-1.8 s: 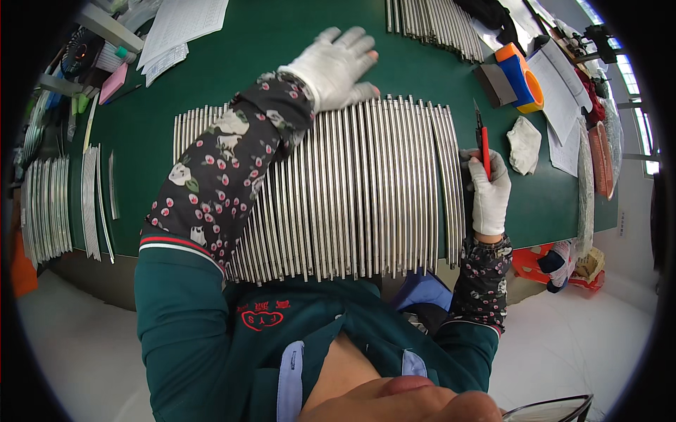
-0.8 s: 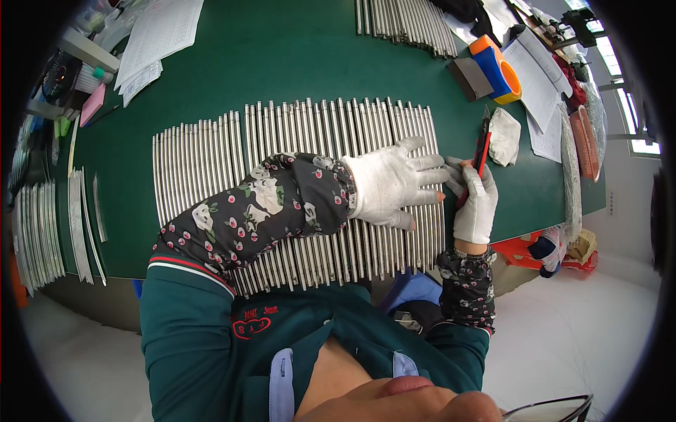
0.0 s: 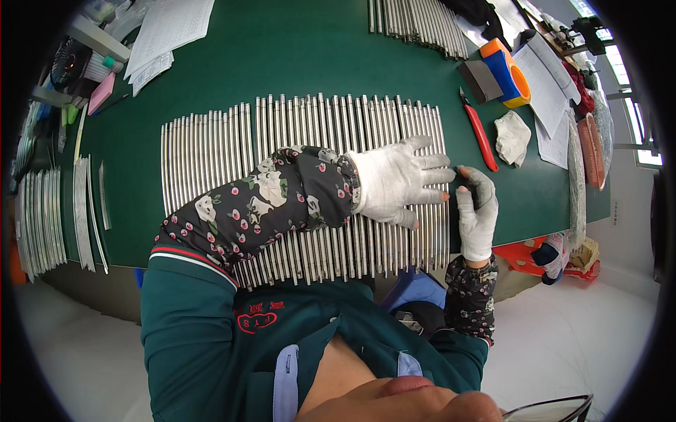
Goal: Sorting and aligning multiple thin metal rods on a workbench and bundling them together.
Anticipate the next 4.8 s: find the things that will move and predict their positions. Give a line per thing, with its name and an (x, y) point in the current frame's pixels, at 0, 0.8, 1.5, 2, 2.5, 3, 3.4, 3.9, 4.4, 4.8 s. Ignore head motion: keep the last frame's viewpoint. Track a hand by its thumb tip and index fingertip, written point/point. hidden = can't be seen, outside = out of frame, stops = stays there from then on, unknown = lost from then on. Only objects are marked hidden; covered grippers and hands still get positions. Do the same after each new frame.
red-handled cutter: (478, 131) (478, 131) (478, 131) (478, 131) (486, 120) (499, 109) (347, 98) (336, 91) stops
bunch of thin metal rods: (235, 169) (235, 169) (244, 193) (227, 195) (242, 194) stops
row of thin metal rods: (386, 190) (398, 171) (406, 177) stops
left hand: (413, 224)/(443, 194) (351, 301)/(394, 274) (240, 188)/(226, 134) (257, 197)/(248, 134) (302, 215)/(319, 155) (301, 216)/(315, 162) unknown
right hand: (460, 186)/(464, 170) (433, 188)/(443, 145) (325, 120)/(319, 76) (327, 190)/(299, 139) (475, 113)/(483, 96) (500, 122)/(506, 118) (375, 101)/(373, 90) (360, 91)/(361, 84) (368, 87)/(365, 74) (365, 85)/(363, 73)

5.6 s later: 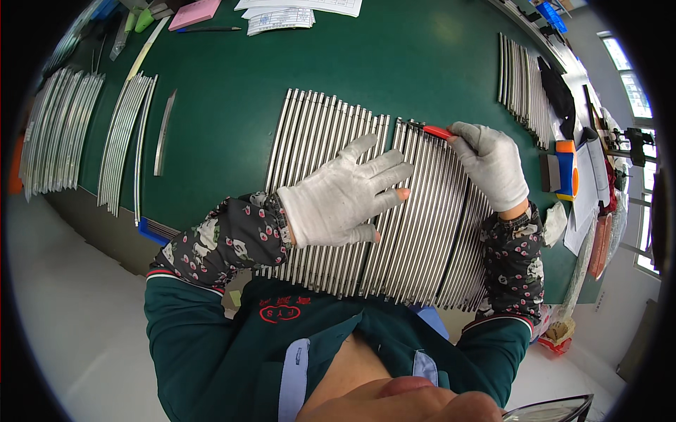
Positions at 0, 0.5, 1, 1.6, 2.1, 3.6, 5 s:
red-handled cutter: (437, 132) (439, 134) (468, 141) (482, 169) (479, 170) (448, 45) (461, 165)
bunch of thin metal rods: (344, 197) (344, 197) (347, 195) (344, 194) (340, 198) (335, 192) (324, 195)
left hand: (371, 239)/(404, 191) (372, 238)/(401, 191) (375, 239)/(401, 188) (369, 236)/(401, 184) (364, 170)/(380, 115) (331, 222)/(369, 155) (319, 221)/(351, 150)
right hand: (451, 139)/(452, 130) (450, 142)/(454, 130) (477, 153)/(486, 141) (492, 182)/(498, 170) (488, 182)/(494, 172) (442, 58)/(433, 60) (457, 179)/(454, 167)

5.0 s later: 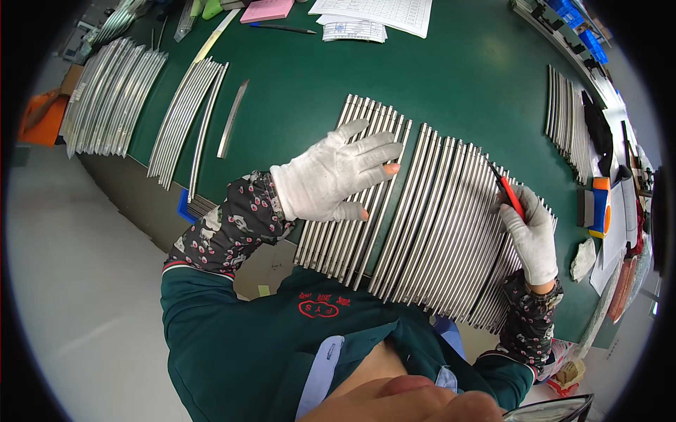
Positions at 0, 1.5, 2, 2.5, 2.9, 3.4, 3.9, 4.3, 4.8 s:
red-handled cutter: (509, 193) (527, 234) (525, 234) (447, 141) (402, 115) (398, 112) (487, 145) (551, 232) (535, 233)
bunch of thin metal rods: (382, 205) (392, 207) (392, 205) (391, 204) (390, 203) (390, 205) (395, 207) (403, 210) (411, 195)
left hand: (373, 229)/(412, 165) (391, 236)/(429, 174) (391, 239)/(430, 176) (383, 233)/(415, 177) (388, 235)/(416, 177) (392, 236)/(418, 178) (388, 231)/(422, 181) (407, 254)/(459, 215) (449, 278)/(485, 254)
right hand: (502, 206)/(501, 193) (518, 239)/(518, 228) (514, 239)/(514, 227) (464, 159)/(462, 140) (420, 127)/(414, 112) (419, 122)/(414, 104) (500, 163)/(498, 144) (552, 250)/(555, 238) (540, 248)/(541, 236)

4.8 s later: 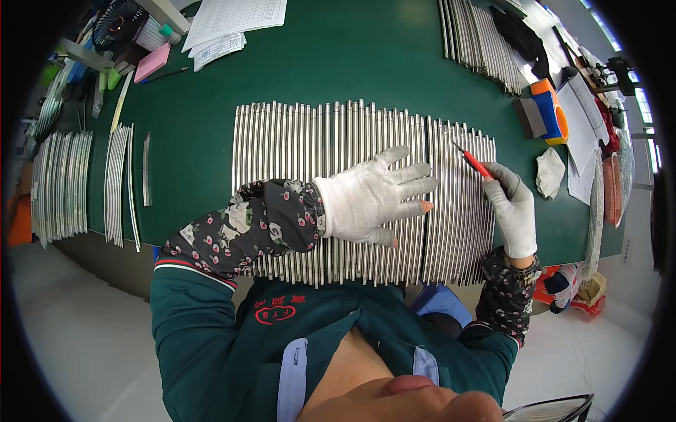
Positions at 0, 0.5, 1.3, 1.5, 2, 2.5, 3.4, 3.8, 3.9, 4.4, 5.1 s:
red-handled cutter: (475, 165) (483, 171) (530, 195) stops
bunch of thin metal rods: (306, 179) (306, 179) (306, 179) (306, 179) (306, 179) (306, 179) (306, 179) (306, 179) (306, 179) (306, 179) (321, 195)
row of thin metal rods: (438, 198) (438, 198) (432, 204) (433, 204) (431, 202) (437, 203) (462, 205) stops
clear plastic bag: hidden hidden hidden hidden hidden hidden (515, 67) (511, 60) (513, 60) (511, 57) (478, 85)
left hand: (392, 243)/(423, 205) (388, 245)/(420, 204) (402, 248)/(446, 204) (396, 243)/(441, 196) (400, 164)/(418, 119) (399, 208)/(431, 161) (390, 217)/(424, 171) (402, 220)/(423, 174) (404, 218)/(423, 175) (412, 206)/(436, 165) (303, 121)/(303, 87)
right hand: (487, 178)/(485, 165) (492, 186)/(491, 172) (460, 225)/(487, 184) (450, 229)/(475, 185) (451, 227)/(475, 184) (439, 234)/(467, 185) (518, 81)/(514, 75) (516, 66)/(514, 69) (519, 67)/(518, 70) (518, 29)/(515, 29) (322, 136)/(343, 85)

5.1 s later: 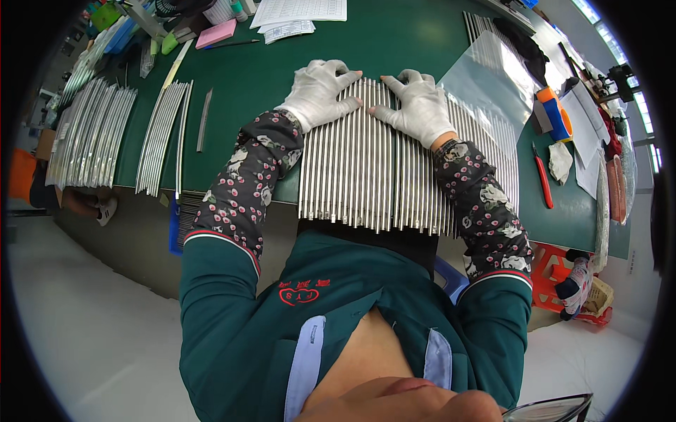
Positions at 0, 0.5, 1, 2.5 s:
bunch of thin metal rods: (368, 160) (369, 188) (369, 188) (453, 64)
left hand: (355, 100)/(356, 73) (353, 136)/(360, 97) (324, 200)/(365, 196) (442, 139)/(449, 75)
right hand: (372, 112)/(388, 75) (393, 151)/(410, 109) (397, 260)/(378, 240) (424, 73)/(449, 17)

